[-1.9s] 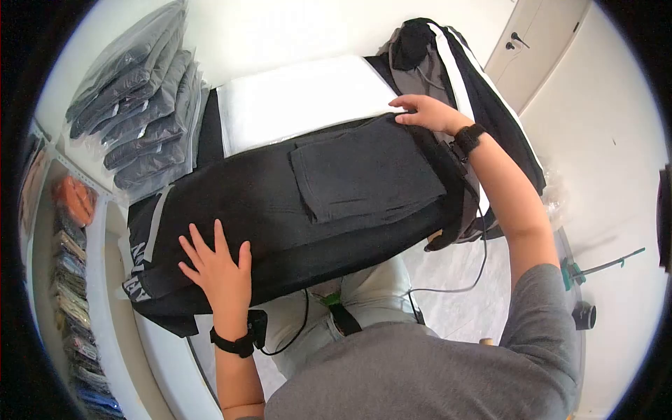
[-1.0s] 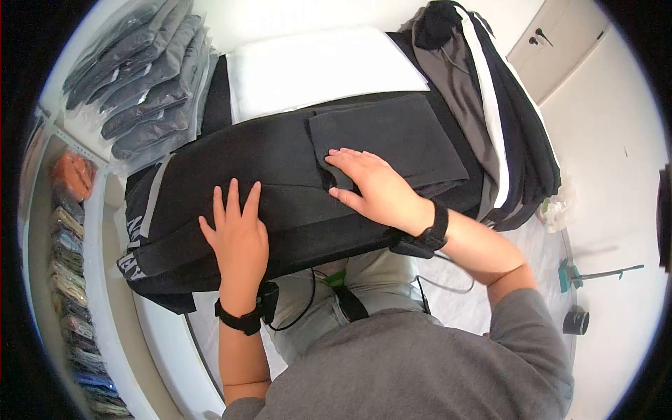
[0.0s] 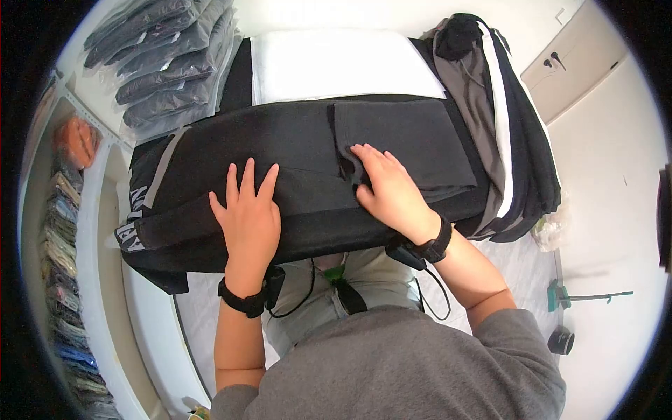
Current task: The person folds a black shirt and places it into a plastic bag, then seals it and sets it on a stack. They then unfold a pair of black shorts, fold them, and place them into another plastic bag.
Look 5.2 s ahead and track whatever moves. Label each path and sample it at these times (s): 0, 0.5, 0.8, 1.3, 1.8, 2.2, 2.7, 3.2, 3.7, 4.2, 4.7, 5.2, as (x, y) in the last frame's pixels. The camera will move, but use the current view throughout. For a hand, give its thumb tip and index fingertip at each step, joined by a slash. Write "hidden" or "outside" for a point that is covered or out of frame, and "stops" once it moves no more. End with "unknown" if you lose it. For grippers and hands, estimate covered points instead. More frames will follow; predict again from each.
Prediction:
black pants with gray waistband and lettering: (304, 163) (298, 167) (283, 165) (299, 165) (295, 165) (297, 165) (319, 167) (317, 166) (304, 164) (288, 162) (269, 171) (269, 170)
right hand: (362, 183)/(358, 145) (324, 195)/(332, 163) (374, 176)/(380, 138) (351, 200)/(354, 155) (336, 159)/(344, 142) (319, 209)/(322, 161) (442, 192)/(452, 150) (456, 187)/(445, 157) (418, 103)/(415, 95) (403, 118)/(396, 100) (326, 203)/(311, 168) (299, 192)/(289, 164)

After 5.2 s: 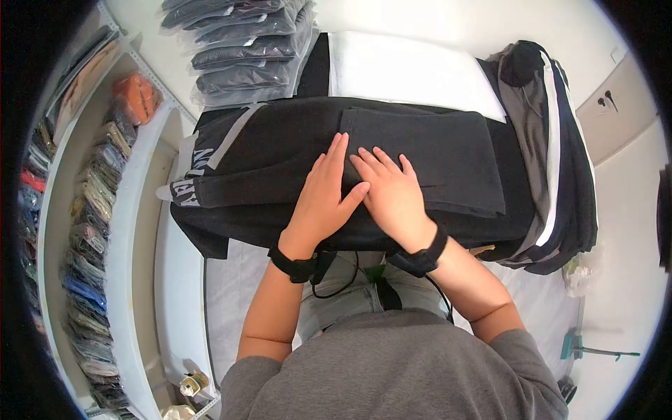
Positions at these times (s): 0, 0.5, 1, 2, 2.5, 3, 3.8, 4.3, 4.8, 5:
black pants with gray waistband and lettering: (341, 157) (366, 162) (363, 159) (345, 152) (342, 153) (339, 153) (324, 157) (343, 157) (404, 141) (417, 157)
left hand: (364, 183)/(347, 139) (357, 181)/(364, 165) (364, 194)/(370, 166) (362, 191)/(364, 164) (358, 193)/(352, 166) (351, 184)/(357, 173) (171, 223)/(169, 220) (203, 173)/(194, 187) (378, 30)/(357, 2) (488, 168)/(486, 136)
right hand: (366, 183)/(362, 155) (473, 195)/(464, 167) (493, 204)/(486, 173) (356, 115)/(365, 110) (361, 112)/(370, 111) (346, 113)/(361, 106) unknown

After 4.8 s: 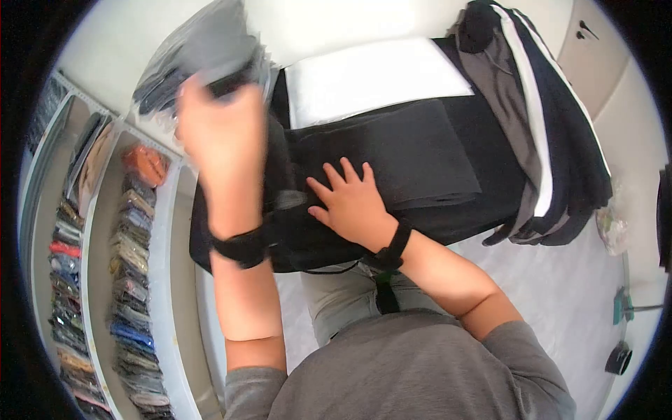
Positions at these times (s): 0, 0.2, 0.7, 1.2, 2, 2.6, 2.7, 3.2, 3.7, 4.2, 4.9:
black pants with gray waistband and lettering: (331, 157) (380, 161) (376, 165) (381, 157) (384, 160) (368, 186) (366, 185) (410, 157) (419, 175) (427, 181) (430, 182)
left hand: (242, 92)/(222, 79) (425, 154)/(414, 122) (306, 224)/(297, 176) (317, 207)/(337, 188) (311, 183)/(300, 180) (282, 206)/(291, 195) (286, 201)/(291, 184) (426, 236)/(441, 187) (360, 149)/(362, 142) (312, 131)/(312, 134) (317, 132)/(316, 135)
right hand: (317, 210)/(313, 179) (325, 207)/(316, 176) (408, 217)/(427, 203) (445, 132)/(452, 138) (435, 157)/(446, 158) (436, 184)/(421, 185) (438, 183)/(422, 185) (442, 183)/(427, 187) (444, 193)/(434, 183) (455, 205)/(444, 189) (460, 208)/(449, 190)

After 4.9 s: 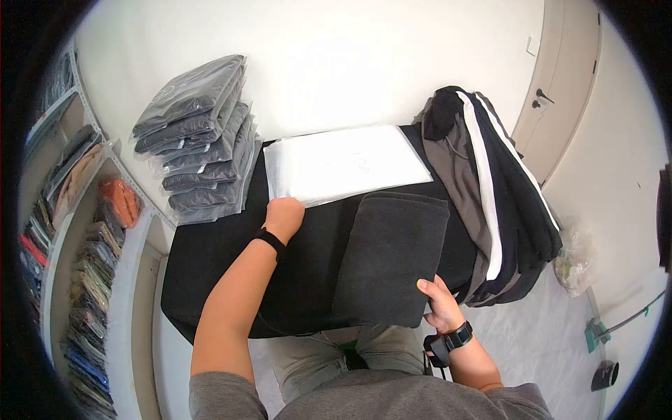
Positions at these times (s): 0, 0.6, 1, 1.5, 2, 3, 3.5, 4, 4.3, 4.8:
black pants with gray waistband and lettering: (392, 259) (555, 222) (547, 226) (550, 229) (473, 281) (411, 292) (410, 218) (432, 184) (434, 188) (385, 199)
clear plastic zip bag: (346, 165) (371, 218) (370, 239) (371, 241) (366, 241) (359, 217) (403, 195) (438, 186) (444, 195) (395, 210)
left hand: (296, 211)/(294, 214) (357, 265)/(356, 250) (350, 298)/(352, 284) (343, 293)/(349, 288) (344, 282)/(357, 268) (366, 255)/(396, 220) (450, 289)/(470, 272) (383, 252)/(415, 239) (408, 298)/(431, 282) (364, 295)/(377, 264)
right hand: (420, 279)/(410, 266) (569, 275)/(558, 252) (569, 279)/(558, 254) (578, 283)/(565, 264) (494, 321)/(496, 285) (433, 296)/(427, 277) (436, 238)/(431, 232) (436, 215)/(450, 199) (440, 211)/(459, 198) (408, 198)/(423, 186)

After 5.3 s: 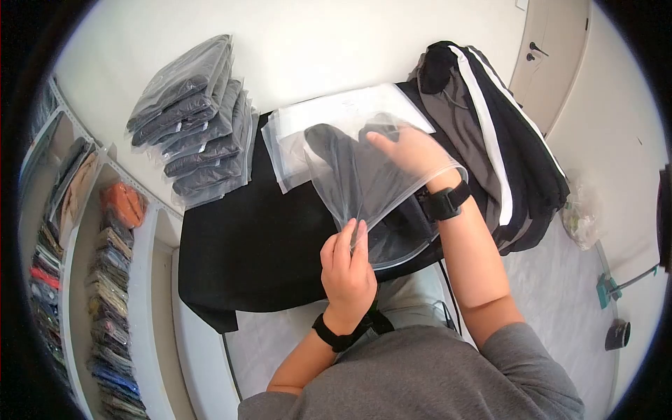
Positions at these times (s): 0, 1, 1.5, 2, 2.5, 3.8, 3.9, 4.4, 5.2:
black pants with gray waistband and lettering: (362, 178) (358, 194) (363, 200) (363, 203) (360, 203) (345, 197) (345, 196) (353, 190) (347, 189)
clear plastic zip bag: (373, 184) (365, 200) (371, 205) (370, 211) (367, 212) (363, 213) (364, 212) (376, 200) (371, 204)
left hand: (356, 259)/(361, 225) (369, 288)/(378, 281) (382, 294)/(388, 289) (365, 294)/(374, 290) (343, 289)/(352, 275) (348, 301)/(362, 281) (356, 307)/(364, 287) (421, 237)/(434, 205) (450, 213)/(450, 205)
right hand: (372, 150)/(390, 137) (320, 251)/(311, 222) (384, 192)/(397, 162) (393, 229)/(392, 211) (400, 218)/(391, 227) (386, 188)/(375, 193) (381, 195)/(372, 200) (422, 176)/(417, 184) (407, 161)/(404, 168)

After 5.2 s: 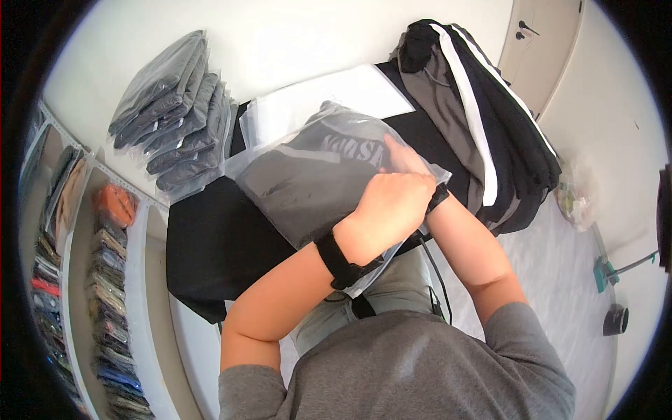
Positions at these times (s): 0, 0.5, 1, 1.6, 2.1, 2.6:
black pants with gray waistband and lettering: (320, 173) (315, 179) (319, 178) (312, 180) (337, 147) (364, 157)
clear plastic zip bag: (336, 187) (331, 191) (330, 191) (321, 189) (350, 155) (372, 170)
left hand: (420, 193)/(422, 186) (416, 205)/(420, 194) (421, 202)/(422, 192) (428, 198)/(428, 194) (436, 224)/(443, 214) (322, 245)/(316, 214)
right hand: (380, 141)/(379, 149) (362, 152)/(370, 155) (369, 141)/(372, 144) (348, 132)/(341, 143) (393, 101)/(378, 102) (367, 179)/(369, 167)

